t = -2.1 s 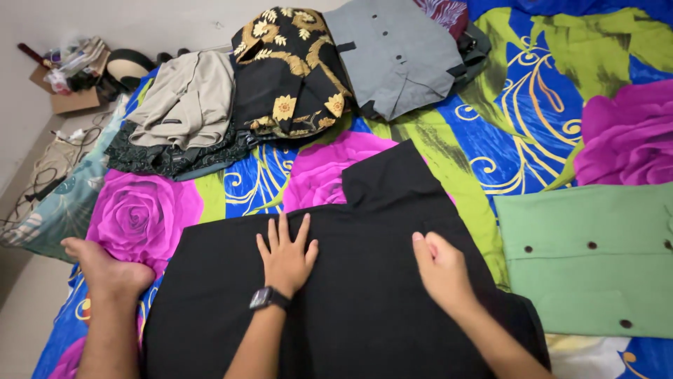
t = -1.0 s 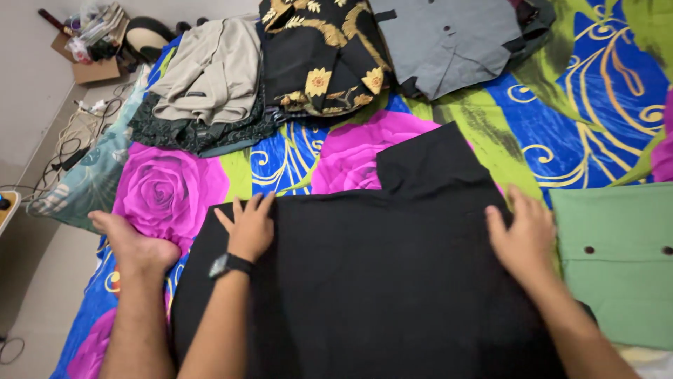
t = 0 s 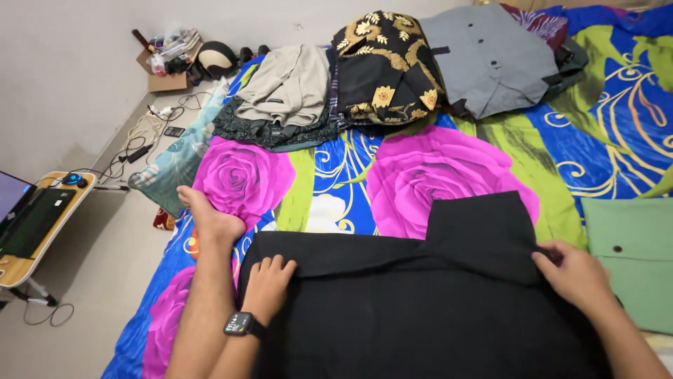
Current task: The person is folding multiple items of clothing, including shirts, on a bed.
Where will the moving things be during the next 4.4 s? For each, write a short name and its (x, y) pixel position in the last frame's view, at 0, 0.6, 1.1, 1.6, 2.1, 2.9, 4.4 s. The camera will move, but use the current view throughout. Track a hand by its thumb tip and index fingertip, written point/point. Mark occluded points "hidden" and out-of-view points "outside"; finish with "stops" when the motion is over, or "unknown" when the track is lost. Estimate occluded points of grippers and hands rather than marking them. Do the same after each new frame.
left hand: (287, 281)/(296, 264) (402, 283)/(410, 270) (441, 277)/(423, 251) (431, 285)/(436, 283) (439, 272)/(436, 243) (392, 301)/(378, 257) (229, 207)/(198, 193)
right hand: (533, 256)/(546, 248) (529, 246)/(520, 236) (513, 265)/(512, 244) (537, 283)/(522, 276) (538, 261)/(561, 249) (468, 285)/(469, 246) (371, 267)/(382, 228)

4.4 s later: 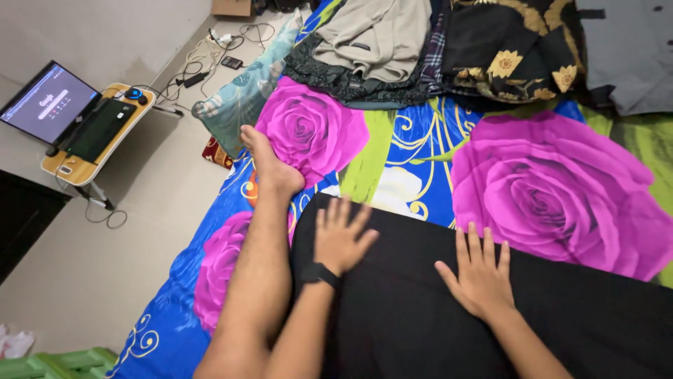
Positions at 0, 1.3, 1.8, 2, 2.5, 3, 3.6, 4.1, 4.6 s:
left hand: (300, 166)/(269, 145) (393, 249)/(408, 221) (358, 254)/(351, 199) (358, 255)/(351, 200) (358, 257)/(349, 202) (359, 257)/(349, 202) stops
right hand: (440, 262)/(462, 223) (438, 267)/(461, 229) (435, 265)/(459, 223) (369, 239)/(386, 206) (425, 278)/(438, 239) (392, 252)/(412, 227) (406, 265)/(395, 247) (431, 296)/(418, 274) (414, 269)/(400, 259)

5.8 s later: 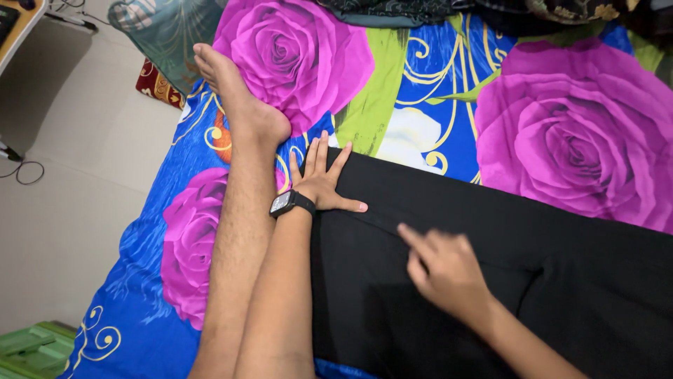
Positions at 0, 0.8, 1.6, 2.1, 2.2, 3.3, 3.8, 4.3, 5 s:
left hand: (364, 212)/(347, 143) (369, 210)/(352, 141) (483, 257)/(479, 196) (540, 260)/(545, 208) (539, 263)/(544, 204) (664, 313)/(660, 317) (651, 300)/(641, 323) (633, 283)/(646, 249) (614, 378)/(636, 345)
right hand: (417, 266)/(394, 232) (594, 275)/(586, 232) (591, 287)/(599, 235) (583, 272)/(611, 223) (584, 268)/(613, 221) outside outside (636, 269)/(669, 238) (608, 257)/(641, 224)

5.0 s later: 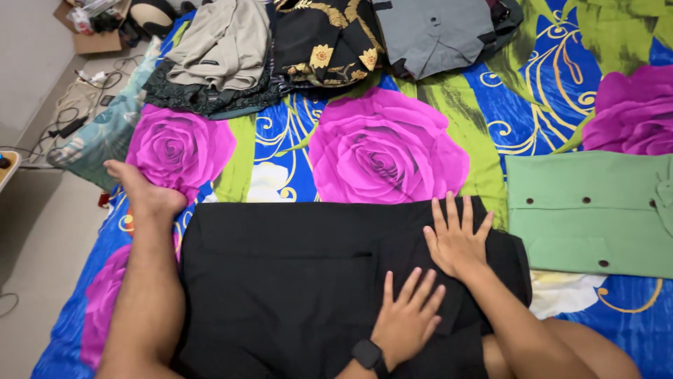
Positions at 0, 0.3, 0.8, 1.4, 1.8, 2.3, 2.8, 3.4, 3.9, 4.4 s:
left hand: (438, 320)/(440, 286) (466, 317)/(462, 279) (467, 287)/(465, 258) (469, 299)/(471, 282) (465, 275)/(468, 248) (456, 324)/(469, 301) (417, 294)/(412, 258) (416, 296)/(413, 268) (443, 310)/(413, 261) (469, 316)/(467, 294)
right hand: (428, 231)/(436, 200) (433, 228)/(432, 200) (445, 221)/(435, 198) (457, 223)/(439, 201) (459, 217)/(452, 196) (459, 206)/(461, 191) stops

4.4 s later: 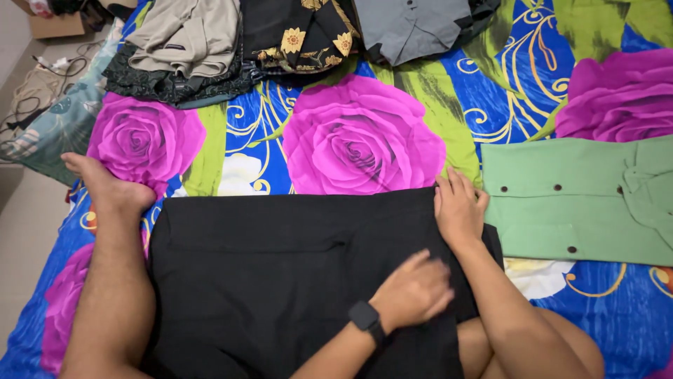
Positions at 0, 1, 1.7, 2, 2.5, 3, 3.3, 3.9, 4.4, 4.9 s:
left hand: (447, 300)/(445, 279) (354, 285)/(357, 275) (365, 211)/(358, 209) (361, 208)/(352, 196) (367, 232)/(363, 208) (368, 238)/(364, 206) (387, 239)/(387, 207) (413, 246)/(412, 212) (411, 251)/(410, 215) (410, 254)/(412, 219)
right hand: (437, 193)/(439, 177) (394, 332)/(387, 280) (426, 218)/(437, 198) (427, 216)/(442, 191) (389, 239)/(391, 204) (389, 236)/(393, 197) (391, 239)/(396, 200) (417, 250)/(425, 200) (423, 260)/(421, 208) (426, 258)/(420, 205)

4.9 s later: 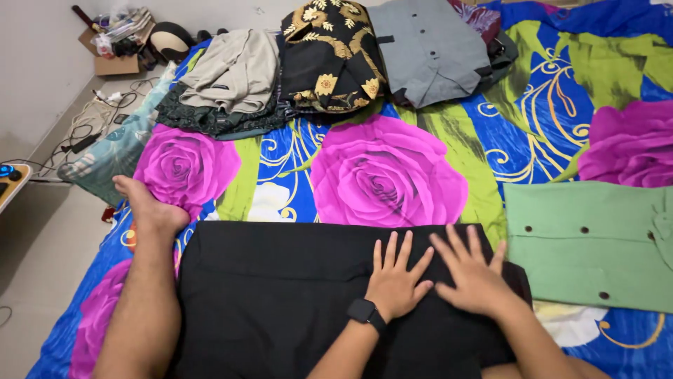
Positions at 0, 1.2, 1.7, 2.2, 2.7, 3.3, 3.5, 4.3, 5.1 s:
black shirt: (352, 310) (347, 228) (328, 227) stops
left hand: (429, 285)/(431, 250) (221, 169)/(218, 163) (330, 238)/(329, 212) (230, 228)/(210, 217) (249, 217)/(228, 206) (283, 231)/(275, 218) (321, 247)/(323, 223) (227, 237)/(210, 216) (232, 241)/(213, 222)
right hand: (445, 291)/(439, 237) (482, 163)/(490, 162) (365, 251)/(369, 216) (367, 247)/(369, 217) (370, 248)/(372, 218) (370, 248)/(372, 220) (371, 250)/(373, 221) (366, 247)/(369, 217) (418, 251)/(422, 221)

